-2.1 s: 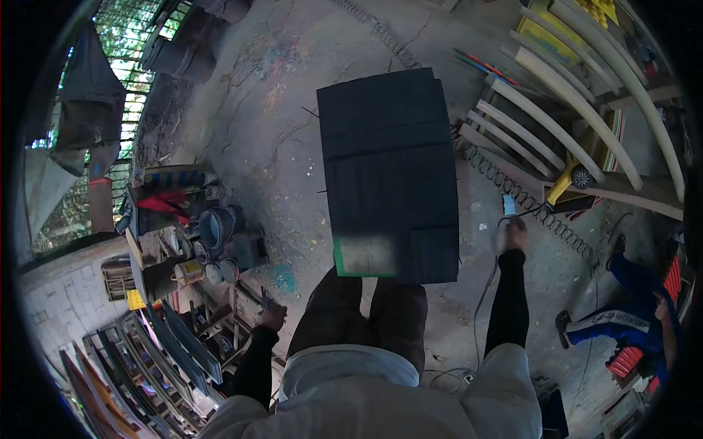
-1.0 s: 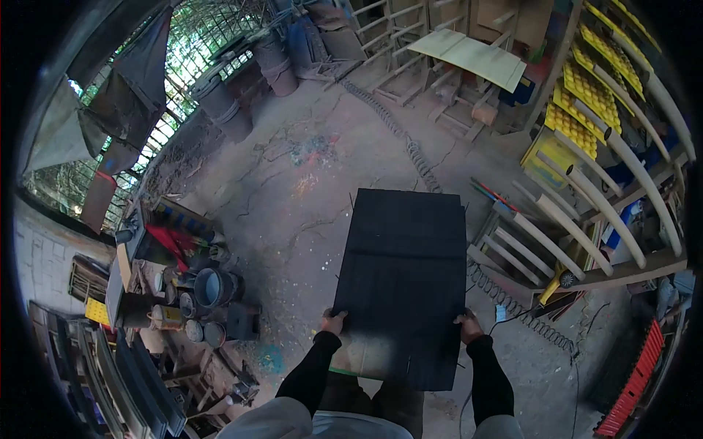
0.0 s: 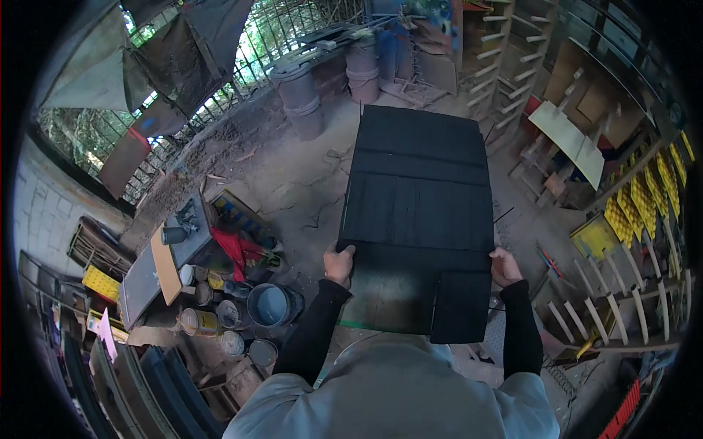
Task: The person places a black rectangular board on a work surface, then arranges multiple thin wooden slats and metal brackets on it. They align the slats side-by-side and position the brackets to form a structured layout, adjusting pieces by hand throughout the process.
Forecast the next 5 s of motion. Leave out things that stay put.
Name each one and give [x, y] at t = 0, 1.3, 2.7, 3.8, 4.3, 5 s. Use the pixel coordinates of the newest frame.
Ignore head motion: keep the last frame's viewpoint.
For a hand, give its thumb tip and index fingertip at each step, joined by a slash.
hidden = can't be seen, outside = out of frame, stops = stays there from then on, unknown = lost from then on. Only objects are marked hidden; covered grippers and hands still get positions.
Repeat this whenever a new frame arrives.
large black rectangular board: [417, 219] [363, 57] [317, 46] [332, 58] stops
left hand: [352, 247]/[348, 241] [326, 59]/[324, 62] [292, 47]/[292, 50] [292, 47]/[294, 49] [288, 47]/[287, 48] [290, 46]/[288, 48]
right hand: [492, 254]/[480, 245] [408, 57]/[403, 58] [335, 44]/[333, 43] [359, 39]/[360, 42] [374, 24]/[375, 24] [362, 25]/[360, 24]

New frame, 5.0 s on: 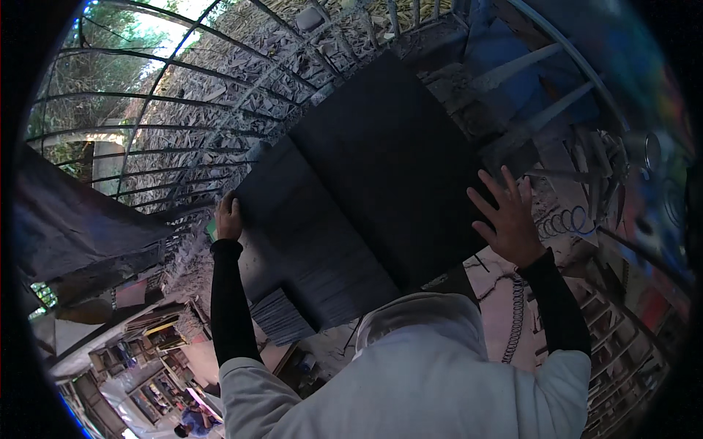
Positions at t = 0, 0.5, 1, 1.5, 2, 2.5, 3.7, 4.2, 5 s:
large black rectangular board: [351, 203] [350, 205] [351, 208] [345, 204] [326, 230] [319, 251] [335, 231] [350, 249] [358, 232]
left hand: [234, 201]/[230, 191] [235, 200]/[231, 190] [236, 201]/[233, 191] [240, 199]/[233, 189] [316, 211]/[290, 183] [258, 238]/[241, 211] [271, 294]/[277, 290] [348, 334]/[353, 329] [299, 316]/[302, 311]
right hand: [477, 224]/[472, 193] [446, 218]/[441, 170] [435, 210]/[428, 161] unknown

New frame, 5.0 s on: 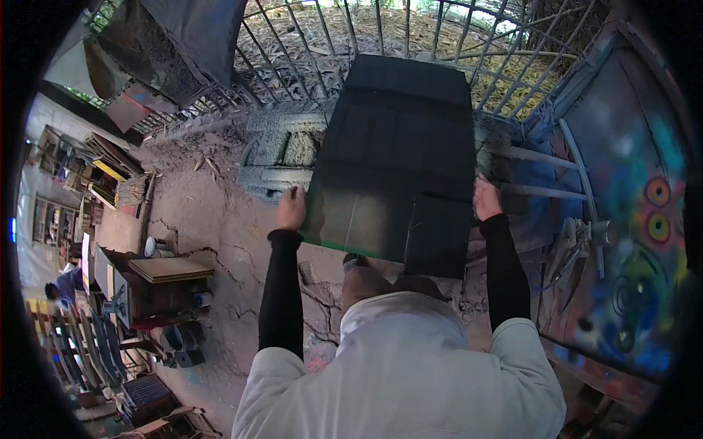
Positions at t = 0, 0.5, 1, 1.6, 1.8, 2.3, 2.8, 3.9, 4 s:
large black rectangular board: [395, 162] [381, 165] stops
bundle of short wooden slats: [437, 236] [437, 236] [437, 236] [426, 239] [426, 239] [429, 235] [432, 223] [442, 189] [442, 187]
left hand: [299, 189]/[298, 194] [295, 204]/[296, 214] [287, 206]/[286, 205] [398, 216]/[391, 209] [397, 216]/[391, 207] [398, 215]/[395, 205] [401, 203]/[398, 193] [405, 171]/[403, 158] [406, 170]/[403, 156]
right hand: [477, 178]/[468, 168] [460, 178]/[452, 167] [485, 185]/[477, 184] [452, 215]/[456, 217] [453, 216]/[457, 215] [458, 214]/[460, 208] [462, 202]/[465, 195] [470, 174]/[475, 165] [470, 172]/[475, 163]

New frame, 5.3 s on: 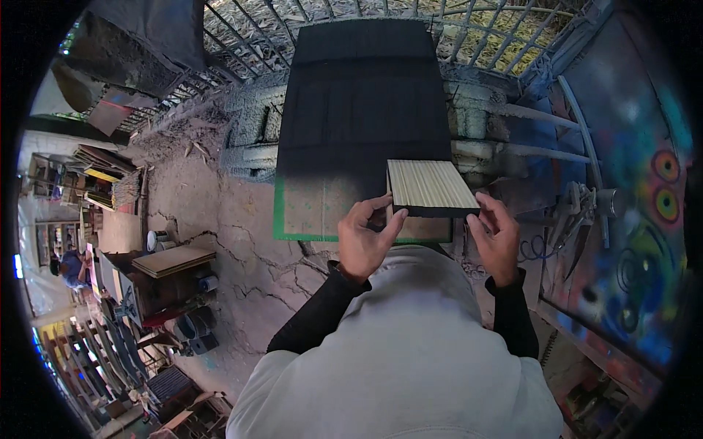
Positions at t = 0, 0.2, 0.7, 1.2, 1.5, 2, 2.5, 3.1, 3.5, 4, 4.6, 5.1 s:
bundle of short wooden slats: [429, 187] [430, 190] [432, 190] [429, 191] [427, 194] [422, 201] [420, 206] [415, 205] [423, 204] [427, 203] [418, 206] [417, 207]
left hand: [398, 214]/[388, 200] [400, 220]/[392, 205] [405, 223]/[398, 208] [390, 221]/[385, 208] [382, 222]/[378, 212] [389, 236]/[383, 222] [391, 253]/[387, 238] [387, 252]/[383, 237] [394, 251]/[389, 242] [394, 254]/[389, 246] [388, 253]/[384, 239] [387, 251]/[384, 239]
right hand: [471, 218]/[478, 197] [473, 221]/[478, 202] [476, 220]/[480, 202] [466, 224]/[473, 204] [459, 230]/[468, 213] [455, 245]/[464, 225] [452, 253]/[458, 232] [445, 251]/[452, 231] [453, 251]/[458, 227] [460, 248]/[461, 226] [482, 224]/[479, 219] [402, 163]/[391, 157]

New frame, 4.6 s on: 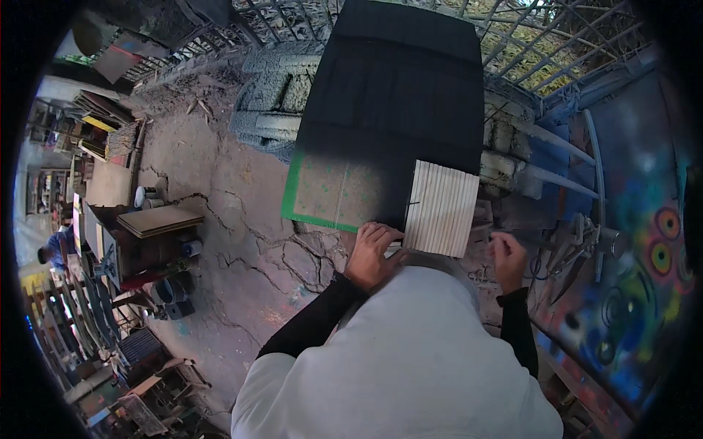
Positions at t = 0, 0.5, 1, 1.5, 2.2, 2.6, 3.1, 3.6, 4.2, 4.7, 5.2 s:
single thin wooden slat: hidden [411, 202] [415, 204] [415, 203] [421, 213] [415, 207] [416, 206] [414, 204] [416, 203] [445, 218] [464, 214]
left hand: [402, 252]/[401, 237] [400, 249]/[401, 237] [402, 253]/[403, 238] [409, 254]/[401, 225] [406, 254]/[401, 240] [409, 256]/[400, 229] [410, 253]/[399, 235] [409, 249]/[398, 235] [410, 251]/[399, 235] [411, 246]/[405, 229] [417, 193]/[417, 171]
right hand: [497, 239]/[494, 233] [433, 163]/[422, 154] [425, 160]/[427, 155] [428, 167]/[427, 160] [450, 182]/[440, 172] [434, 166]/[427, 161] [430, 166]/[425, 162] [426, 162]/[420, 158] [429, 158]/[422, 154] [494, 203]/[491, 184] [505, 254]/[517, 242]

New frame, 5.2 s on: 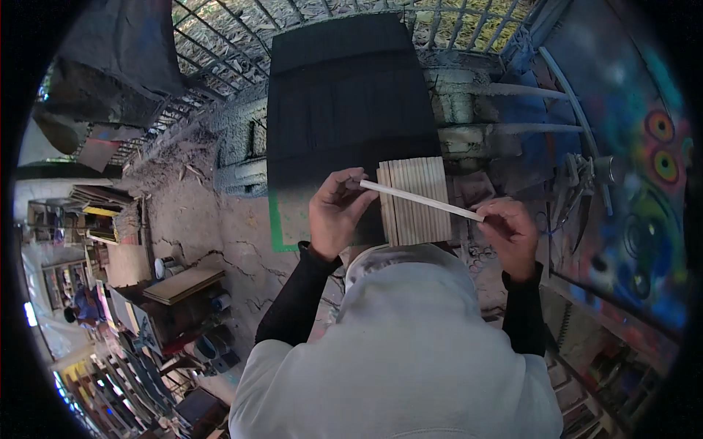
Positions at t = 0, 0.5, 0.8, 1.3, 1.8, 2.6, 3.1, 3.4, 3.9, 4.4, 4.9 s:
single thin wooden slat: [422, 201] [398, 202] [391, 206] stops
left hand: [374, 197]/[367, 177] [377, 166]/[381, 154] [376, 167]/[383, 157] [377, 166]/[382, 157] [378, 163]/[379, 158] [384, 162]/[384, 161] [387, 161]/[387, 166] [385, 160]/[387, 171] [389, 174]/[389, 180] [388, 180]/[381, 182] [386, 177]/[379, 179]
right hand: [480, 225]/[485, 210] [412, 254]/[420, 241] [397, 256]/[406, 246] [391, 253]/[397, 243] [391, 252]/[397, 244] [392, 253]/[398, 244] [391, 252]/[399, 244] [392, 252]/[398, 245] [390, 253]/[396, 244] [392, 251]/[398, 243] [396, 250]/[403, 243]

